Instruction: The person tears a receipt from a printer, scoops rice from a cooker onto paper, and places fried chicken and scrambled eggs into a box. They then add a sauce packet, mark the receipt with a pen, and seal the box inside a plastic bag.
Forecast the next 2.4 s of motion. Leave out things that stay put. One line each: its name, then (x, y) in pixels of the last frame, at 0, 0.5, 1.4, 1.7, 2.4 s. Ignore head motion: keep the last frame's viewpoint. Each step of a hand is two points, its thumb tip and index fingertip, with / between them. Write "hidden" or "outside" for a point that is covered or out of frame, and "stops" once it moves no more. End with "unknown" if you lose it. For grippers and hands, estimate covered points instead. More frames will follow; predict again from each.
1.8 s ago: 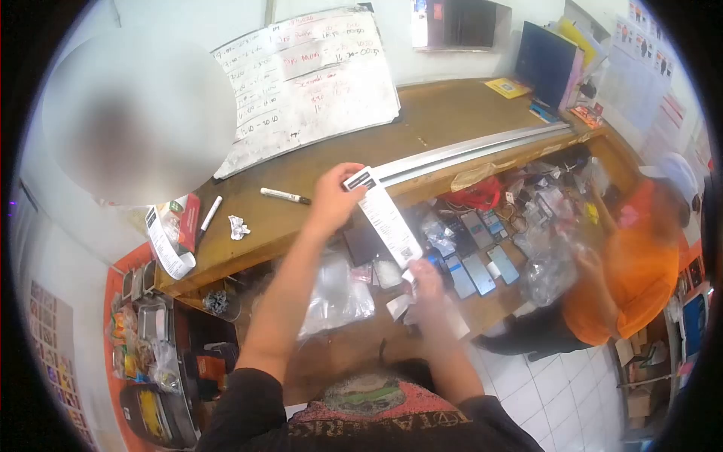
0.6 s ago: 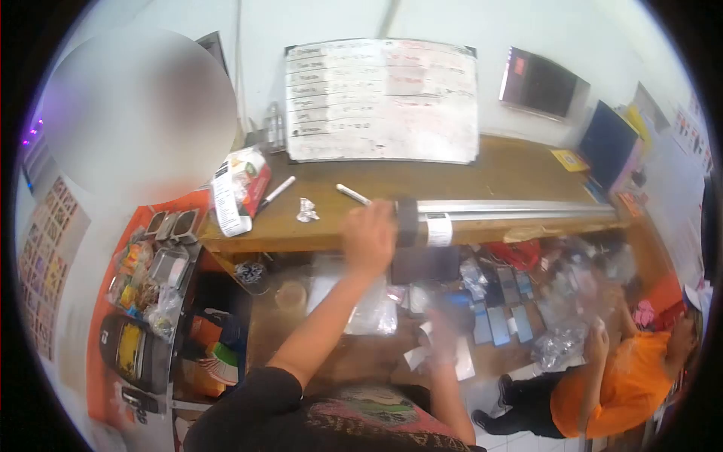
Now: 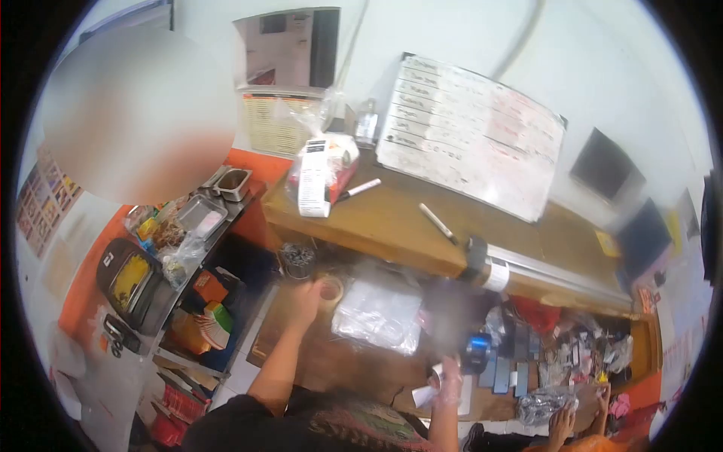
white printed receipt: (428, 390) (390, 409) (216, 425) outside hidden
left hand: (318, 282)/(314, 296) (234, 288)/(238, 296) (219, 431)/(223, 427) outside unknown
right hand: (446, 363)/(447, 357) (404, 377)/(405, 372) (214, 423)/(210, 404) outside unknown

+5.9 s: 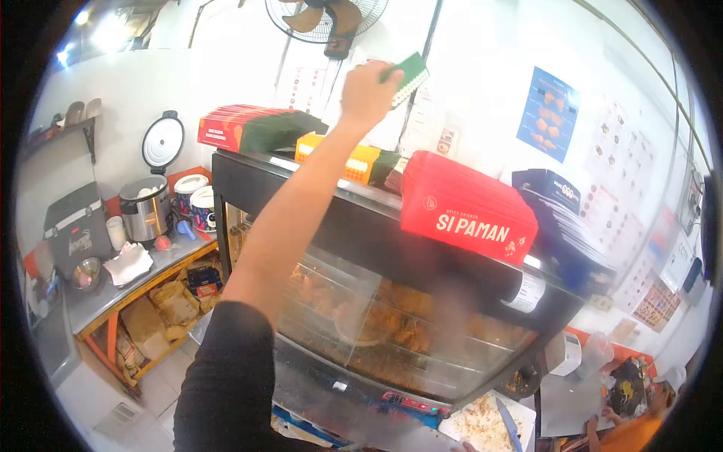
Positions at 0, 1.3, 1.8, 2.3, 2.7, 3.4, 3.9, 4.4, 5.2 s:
yellow, orange and green takeaway box: (407, 78) (332, 382) (356, 395) (364, 423) (389, 425) (458, 412) (429, 451) (414, 413) (350, 409)
left hand: (390, 77)/(384, 80) (308, 427)/(314, 422) (273, 400)/(265, 390) (291, 405)/(299, 402) (312, 387)/(322, 384) (383, 401)/(384, 394) (380, 424)/(381, 418) (358, 420)/(350, 418) (173, 406)/(176, 406)
right hand: outside/(453, 449) (329, 416)/(325, 403) (361, 402)/(361, 391) (329, 425)/(336, 400) (330, 429)/(337, 416) (394, 416)/(397, 401) (396, 436)/(400, 417) (444, 447)/(446, 446) (238, 373)/(243, 366)

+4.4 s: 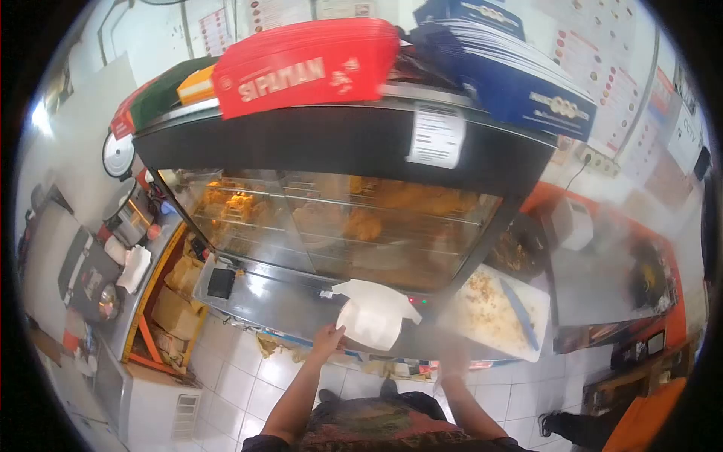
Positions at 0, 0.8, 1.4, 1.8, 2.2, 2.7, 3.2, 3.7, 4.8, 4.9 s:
yellow, orange and green takeaway box: (373, 314) (299, 321) hidden hidden hidden hidden hidden hidden hidden hidden
stack of white paper sheets: (133, 269) (133, 269) (133, 269) (133, 269) (133, 269) (133, 269) (135, 266) (135, 265) (119, 316) (122, 320)
left hand: (342, 328)/(338, 327) (200, 370)/(204, 369) (152, 331)/(154, 330) (127, 299)/(127, 299) (121, 276)/(113, 277) (119, 278)/(116, 276) (119, 280)/(117, 279) (119, 273)/(117, 273) (102, 320)/(102, 325) (105, 326)/(103, 332)
right hand: (440, 347)/(443, 345) (217, 313)/(221, 305) (153, 253)/(154, 247) (125, 243)/(126, 239) (128, 234)/(131, 233) (135, 231)/(136, 231) stops

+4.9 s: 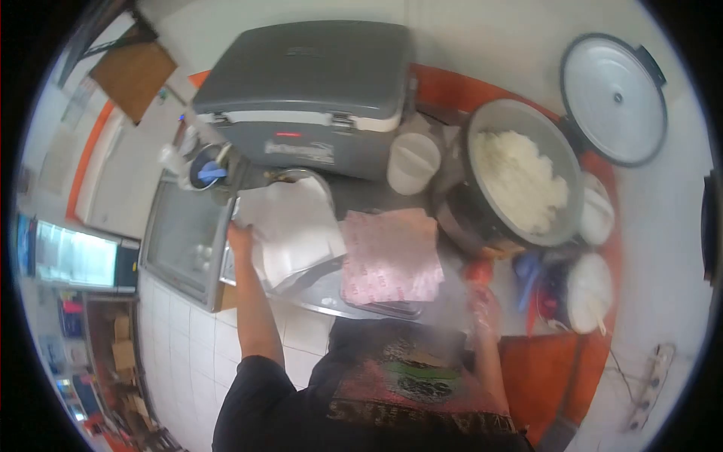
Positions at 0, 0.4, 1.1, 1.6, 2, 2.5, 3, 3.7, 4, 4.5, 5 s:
pink printed wrapping paper: (391, 255) (399, 253) (416, 278) (416, 277) (399, 277) (404, 277) (399, 278) (406, 278) (409, 279) (475, 275) (475, 275)
left hand: (248, 224)/(236, 221) (384, 280)/(386, 259) (381, 272)/(374, 261) (390, 271)/(380, 261) (373, 297)/(371, 287) (362, 290)/(362, 279) (366, 291)/(365, 280) (360, 282)/(361, 268) (360, 274)/(355, 256) (476, 290)/(487, 270) (493, 292)/(496, 269)
right hand: (471, 295)/(475, 287) (490, 300)/(493, 296) (460, 270)/(466, 270) (441, 292)/(459, 282) (447, 300)/(450, 293) (437, 281)/(443, 273) (403, 205)/(411, 208) (450, 284)/(449, 278) (521, 353)/(523, 353) (552, 293)/(553, 285) (611, 331)/(611, 328)

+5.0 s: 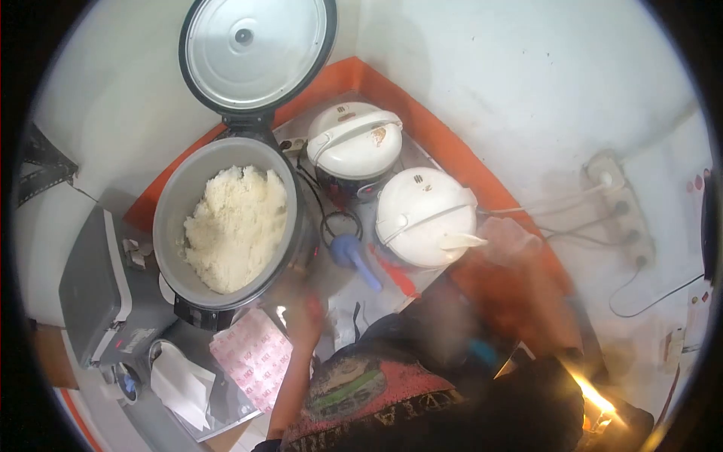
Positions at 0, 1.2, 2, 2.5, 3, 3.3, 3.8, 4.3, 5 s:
red rice mold cup: (313, 306) (339, 291) (379, 260) (380, 257) (382, 256) (381, 255) (381, 232) (433, 202) (417, 185)
white rice paddle: (463, 241) (506, 167) (427, 234) (425, 235) (422, 235) (426, 234) (457, 235) (443, 221) (441, 244)
left hand: (323, 314)/(304, 297) (350, 303)/(338, 274) (365, 254)/(379, 248) (367, 254)/(379, 247) (369, 249)/(383, 245) (370, 251)/(386, 246) (392, 242)/(383, 219) (437, 193)/(444, 194) (408, 162)/(425, 167)
right hand: (480, 241)/(481, 234) (522, 204)/(522, 187) (440, 239)/(441, 240) (431, 238)/(433, 245) (427, 240)/(430, 246) (431, 236)/(435, 246) (459, 233)/(458, 244) (445, 252)/(443, 257) (451, 276)/(450, 259)

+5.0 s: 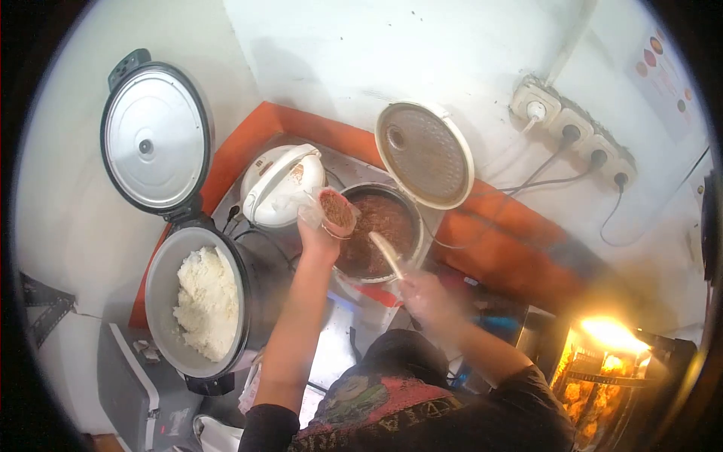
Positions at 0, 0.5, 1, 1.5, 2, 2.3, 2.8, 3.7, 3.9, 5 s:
pink printed wrapping paper: (251, 386) (251, 386) (251, 386) (251, 386) (251, 386) (251, 386) (273, 415) (267, 424) (270, 424) (270, 431)
red rice mold cup: (336, 211) (301, 298) (283, 407) (277, 428) (275, 412) (274, 417) (310, 356) (293, 370) stops
white rice paddle: (387, 254) (473, 144) (435, 198) (400, 244) hidden hidden hidden hidden hidden hidden
small rice cooker's white lid: (424, 154) (424, 154) (361, 234) (358, 241) stops
left hand: (312, 197)/(331, 193) (287, 303)/(300, 285) (273, 414)/(275, 399) (270, 437)/(268, 424) (294, 423)/(260, 413) (295, 435)/(262, 419) (260, 409)/(247, 399) (275, 426)/(275, 422) (265, 426)/(262, 421) (256, 431)/(260, 426)
right hand: (401, 285)/(396, 268) (453, 170)/(462, 166) (356, 250)/(349, 233) (412, 256)/(414, 243) (285, 358)/(277, 347) (278, 420)/(266, 410) (313, 364)/(305, 350) (274, 414)/(256, 405) (291, 414)/(271, 407) (288, 419)/(277, 410)

